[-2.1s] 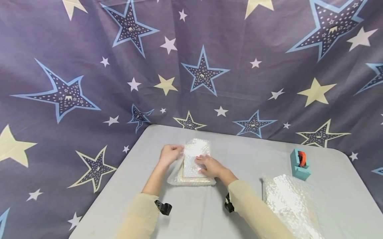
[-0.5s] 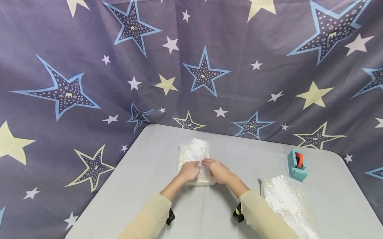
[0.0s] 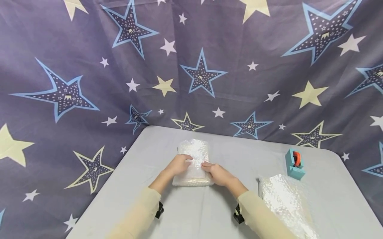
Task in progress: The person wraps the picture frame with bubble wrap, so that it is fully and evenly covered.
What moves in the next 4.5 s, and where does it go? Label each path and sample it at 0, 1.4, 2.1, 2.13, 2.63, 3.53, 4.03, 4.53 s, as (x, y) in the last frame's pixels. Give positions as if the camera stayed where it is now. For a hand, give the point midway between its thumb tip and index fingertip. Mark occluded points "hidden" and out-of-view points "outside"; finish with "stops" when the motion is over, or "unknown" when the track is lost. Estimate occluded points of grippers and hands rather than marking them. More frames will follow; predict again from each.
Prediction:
right hand: (202, 169) (211, 168) (266, 162) (268, 161) (286, 158) (295, 166) (293, 165) (294, 161)

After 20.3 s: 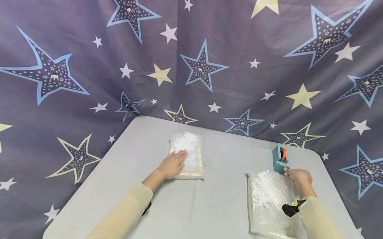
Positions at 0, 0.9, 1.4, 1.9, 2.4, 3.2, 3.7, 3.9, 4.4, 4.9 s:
strip of clear tape: (285, 167) (285, 167) (286, 172) (287, 170) (270, 159) (225, 154) (209, 151) (204, 151) (197, 148) (194, 146)
right hand: (287, 172) (284, 170) (282, 175) (280, 169) (261, 158) (222, 153) (207, 152) (201, 151) (195, 149) (191, 146)

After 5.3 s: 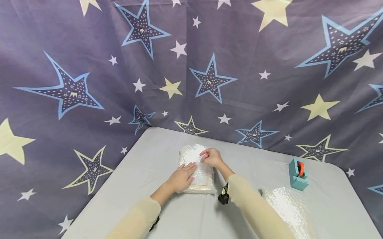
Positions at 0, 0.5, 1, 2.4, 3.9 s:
right hand: (198, 158) (198, 159) (206, 155) (202, 166) (201, 166)

